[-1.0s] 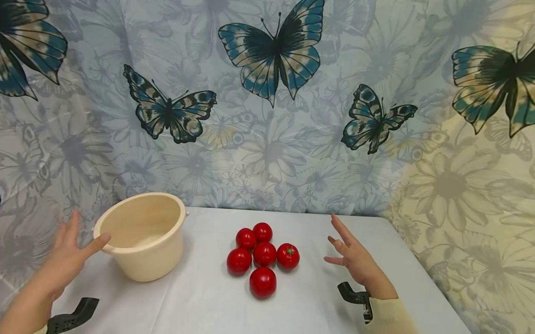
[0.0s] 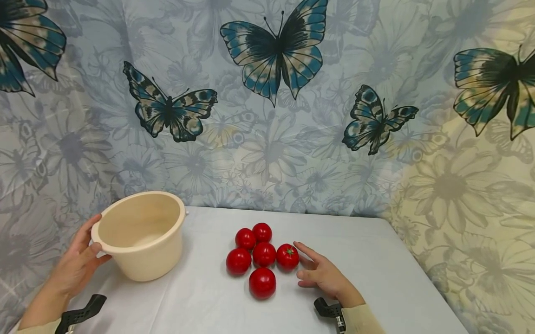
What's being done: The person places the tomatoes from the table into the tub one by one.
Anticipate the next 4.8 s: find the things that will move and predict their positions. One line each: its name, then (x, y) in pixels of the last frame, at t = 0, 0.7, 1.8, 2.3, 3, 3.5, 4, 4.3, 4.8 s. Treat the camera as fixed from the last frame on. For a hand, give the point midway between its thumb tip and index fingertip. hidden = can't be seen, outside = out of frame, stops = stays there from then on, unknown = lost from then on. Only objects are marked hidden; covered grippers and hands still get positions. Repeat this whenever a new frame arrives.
cream plastic tub: (141, 236) (163, 238) (176, 239) stops
red tomato with green stem: (288, 257) (288, 257) (293, 255) (302, 246) (276, 224) (234, 212) (210, 210) (203, 210) (200, 213)
left hand: (108, 228) (135, 230) (152, 230) stops
right hand: (302, 258) (296, 261) (304, 256) (314, 246) (288, 220) (247, 208) (220, 206) (211, 206) (206, 210)

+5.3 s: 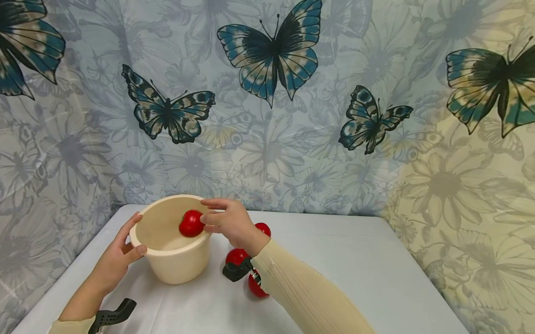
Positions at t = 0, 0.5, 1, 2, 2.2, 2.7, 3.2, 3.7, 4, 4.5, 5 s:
red tomato with green stem: (191, 224) (189, 233) (187, 244) stops
right hand: (206, 211) (207, 210) (213, 210) (294, 242) (298, 250) (295, 265) (289, 271) (277, 276) (272, 278) (262, 281) (261, 281)

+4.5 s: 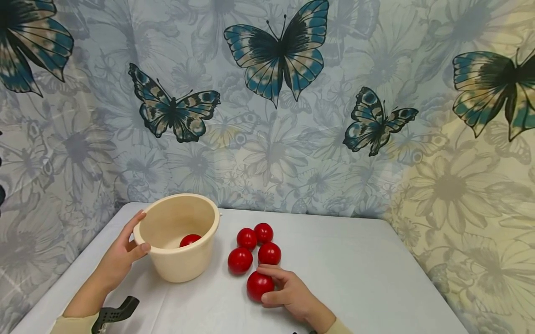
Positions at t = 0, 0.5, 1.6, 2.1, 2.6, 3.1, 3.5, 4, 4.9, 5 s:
red tomato: (260, 287) (258, 287) (263, 247) (238, 231) (214, 216) (199, 216) (195, 216) (196, 215) hidden hidden
right hand: (265, 281) (264, 281) (272, 239) (247, 222) (220, 208) (204, 207) (199, 208) (201, 208) (205, 210) (210, 209)

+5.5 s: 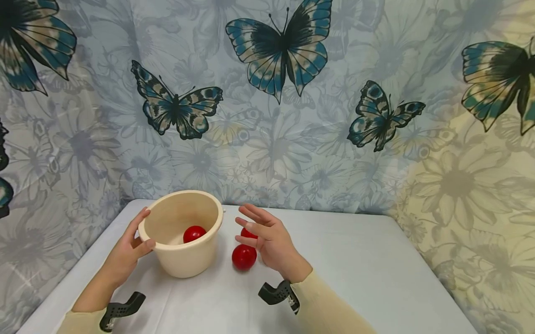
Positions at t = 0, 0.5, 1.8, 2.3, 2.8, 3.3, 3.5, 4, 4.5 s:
red tomato: (272, 253) (272, 253) (272, 253) (272, 253) (272, 248) (272, 249) (275, 249) (278, 246) (280, 245)
right hand: (252, 213) (296, 228) (303, 251) (290, 247) (280, 245) (281, 247) (285, 245) (292, 241) (294, 239)

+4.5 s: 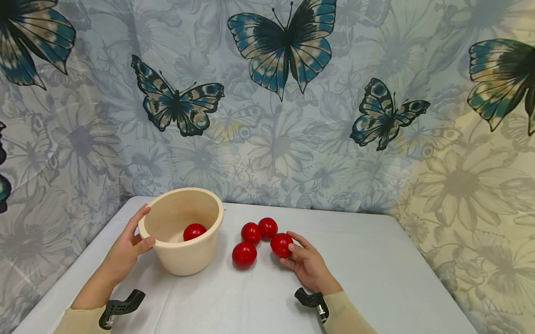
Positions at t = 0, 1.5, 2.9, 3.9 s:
red tomato: (282, 245) (234, 219) (205, 206) (203, 233)
right hand: (295, 239) (243, 210) (210, 198) (211, 199)

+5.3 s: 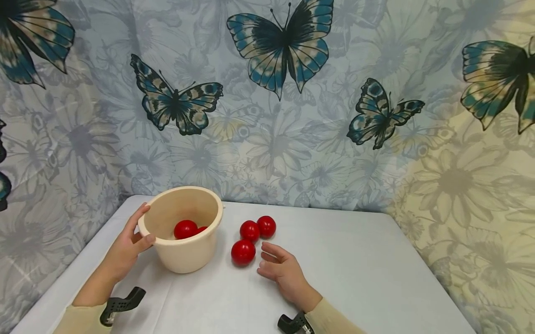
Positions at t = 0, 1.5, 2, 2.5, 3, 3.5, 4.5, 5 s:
red tomato: (243, 252) (230, 259) (229, 260) (237, 246) (233, 200) (203, 194) (168, 230) (168, 230)
right hand: (269, 254) (237, 258) (235, 257) (246, 240) (242, 194) (211, 187) (200, 201) (205, 203)

